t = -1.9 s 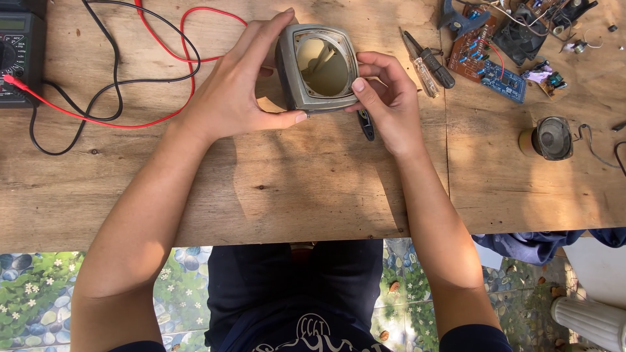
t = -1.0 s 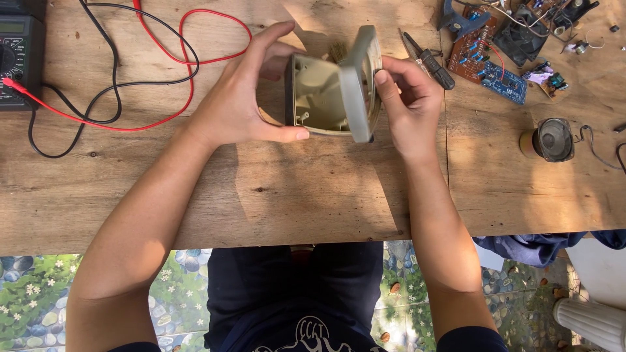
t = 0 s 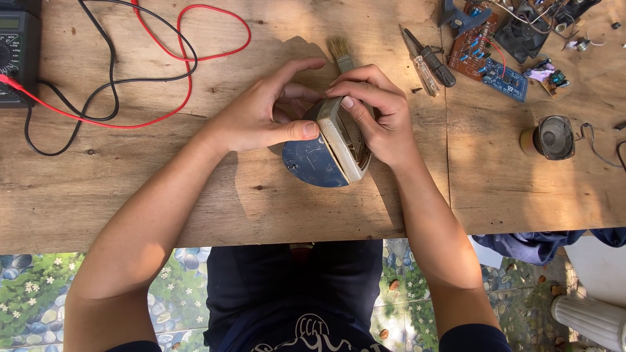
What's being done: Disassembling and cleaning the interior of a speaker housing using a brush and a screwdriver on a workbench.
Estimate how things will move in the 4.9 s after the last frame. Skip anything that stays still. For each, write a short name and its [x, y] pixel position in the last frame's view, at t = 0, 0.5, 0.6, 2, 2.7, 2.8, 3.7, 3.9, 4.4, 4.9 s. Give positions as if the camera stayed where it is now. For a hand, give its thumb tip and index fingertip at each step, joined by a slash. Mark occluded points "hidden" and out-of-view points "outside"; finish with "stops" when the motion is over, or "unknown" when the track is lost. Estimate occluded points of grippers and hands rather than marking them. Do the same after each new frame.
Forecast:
dark blue speaker housing with cream interior: [318, 152] [323, 127] [324, 108] [317, 79] [318, 84] [318, 85] [318, 86] [320, 90] [321, 108] [311, 106]
silver square speaker front frame: [344, 139] [381, 103] [400, 76] [413, 140] stops
round black speaker driver: [553, 138] [553, 138] [553, 138] [553, 138] [553, 138] [553, 138] [554, 142] [554, 140] [391, 92] [338, 103]
left hand: [317, 132]/[322, 65] [313, 130]/[310, 51] [313, 121]/[300, 41] [309, 122]/[288, 18] [306, 123]/[288, 21] [305, 125]/[287, 22] [305, 123]/[288, 22] [307, 132]/[288, 25] [317, 160]/[307, 49] [318, 155]/[302, 59]
right hand: [343, 96]/[329, 94] [392, 70]/[384, 58] [416, 55]/[411, 41] [454, 72]/[464, 83] [435, 69]/[446, 65] [450, 60]/[449, 69] [524, 147]/[580, 137] [523, 143]/[580, 139] [368, 120]/[417, 99] [318, 121]/[360, 121]

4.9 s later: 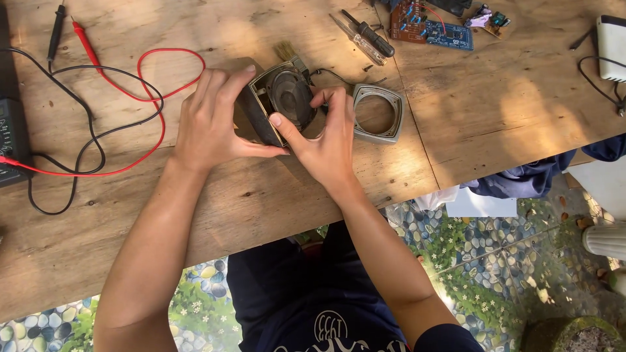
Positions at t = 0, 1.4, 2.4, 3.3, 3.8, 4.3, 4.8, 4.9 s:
dark blue speaker housing with cream interior: [269, 108] [265, 101] [268, 99] [257, 101] [257, 106] [267, 106] stops
silver square speaker front frame: [377, 112] [377, 112] [349, 125] [284, 94] [283, 98] [296, 95] stops
left hand: [290, 150]/[247, 70] [278, 142]/[237, 55] [280, 139]/[238, 54] [279, 139]/[239, 51] [287, 144]/[244, 55] [303, 142]/[261, 58] [304, 132]/[263, 58] [307, 136]/[263, 58]
right hand: [276, 118]/[315, 109] [278, 113]/[305, 66] [351, 148]/[351, 64] [304, 131]/[278, 56] [310, 134]/[278, 64] [316, 133]/[290, 43] [316, 131]/[286, 39] [318, 132]/[286, 41]

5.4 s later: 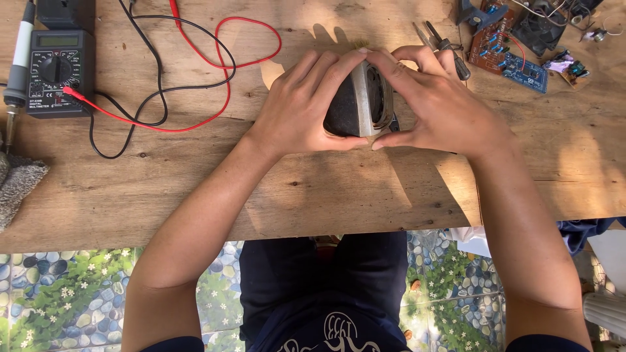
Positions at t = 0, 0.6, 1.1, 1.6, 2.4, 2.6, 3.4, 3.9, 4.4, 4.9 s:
dark blue speaker housing with cream interior: [347, 105] [349, 102] [350, 102] [348, 100] [352, 102] [359, 99] [361, 99] [349, 101] [347, 104] [347, 106]
silver square speaker front frame: [373, 98] [400, 100] [440, 104] [386, 181] [394, 179] [394, 179] [391, 180] [384, 100] [374, 101] [372, 102]
round black speaker driver: [376, 97] [372, 98] [372, 97] [371, 97] [380, 102] [413, 98] [482, 115] stops
left hand: [372, 137]/[361, 54] [368, 146]/[359, 59] [367, 147]/[358, 59] [368, 146]/[356, 56] [366, 147]/[355, 58] [366, 147]/[354, 56] [366, 146]/[352, 55] [364, 149]/[354, 57] [366, 152]/[358, 59] [370, 151]/[360, 62]
right hand: [374, 150]/[368, 55] [390, 152]/[405, 55] [450, 166]/[458, 51] [383, 222]/[373, 154] [375, 141]/[378, 70] [410, 138]/[422, 68] [392, 225]/[386, 150] [376, 147]/[402, 50] [369, 147]/[384, 53] [370, 145]/[373, 60]

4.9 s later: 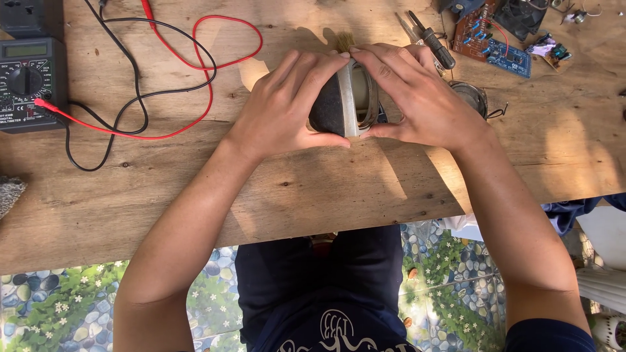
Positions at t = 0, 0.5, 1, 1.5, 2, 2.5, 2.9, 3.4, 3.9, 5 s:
dark blue speaker housing with cream interior: [333, 102] [332, 91] [340, 94] [325, 97] [324, 96] [329, 82] [349, 106] [346, 98] [354, 118] [367, 118]
silver square speaker front frame: [358, 97] [351, 89] [359, 93] [345, 97] [343, 96] [337, 74] [353, 86] [340, 94] [337, 115] [341, 112]
round black speaker driver: [468, 100] [468, 100] [477, 99] [367, 95] [358, 94] [502, 85] [471, 98] [475, 93] stops
left hand: [359, 147]/[343, 56] [330, 138]/[328, 49] [335, 137]/[331, 51] [332, 143]/[331, 55] [333, 142]/[332, 56] [316, 116]/[306, 39] [323, 123]/[322, 56] [324, 138]/[323, 33] [341, 160]/[353, 63] [342, 162]/[350, 47]
right hand: [359, 140]/[356, 53] [446, 81]/[474, 26] [468, 131]/[478, 72] [355, 145]/[367, 59] [350, 143]/[359, 59] [473, 106]/[512, 67] [446, 117]/[485, 75] [348, 145]/[372, 60] [349, 154]/[362, 78] [349, 156]/[370, 79]

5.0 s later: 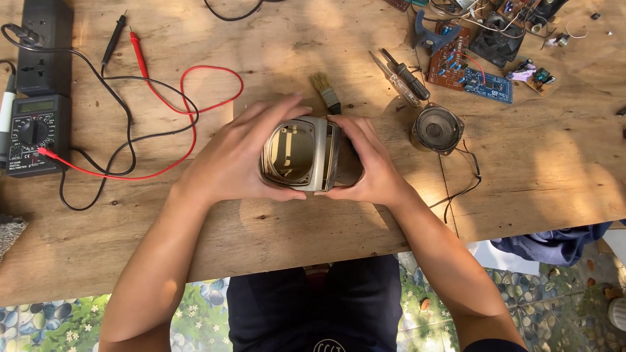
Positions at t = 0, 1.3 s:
dark blue speaker housing with cream interior: [331, 155] [301, 147]
left hand: [304, 199]/[298, 96] [306, 190]/[286, 83]

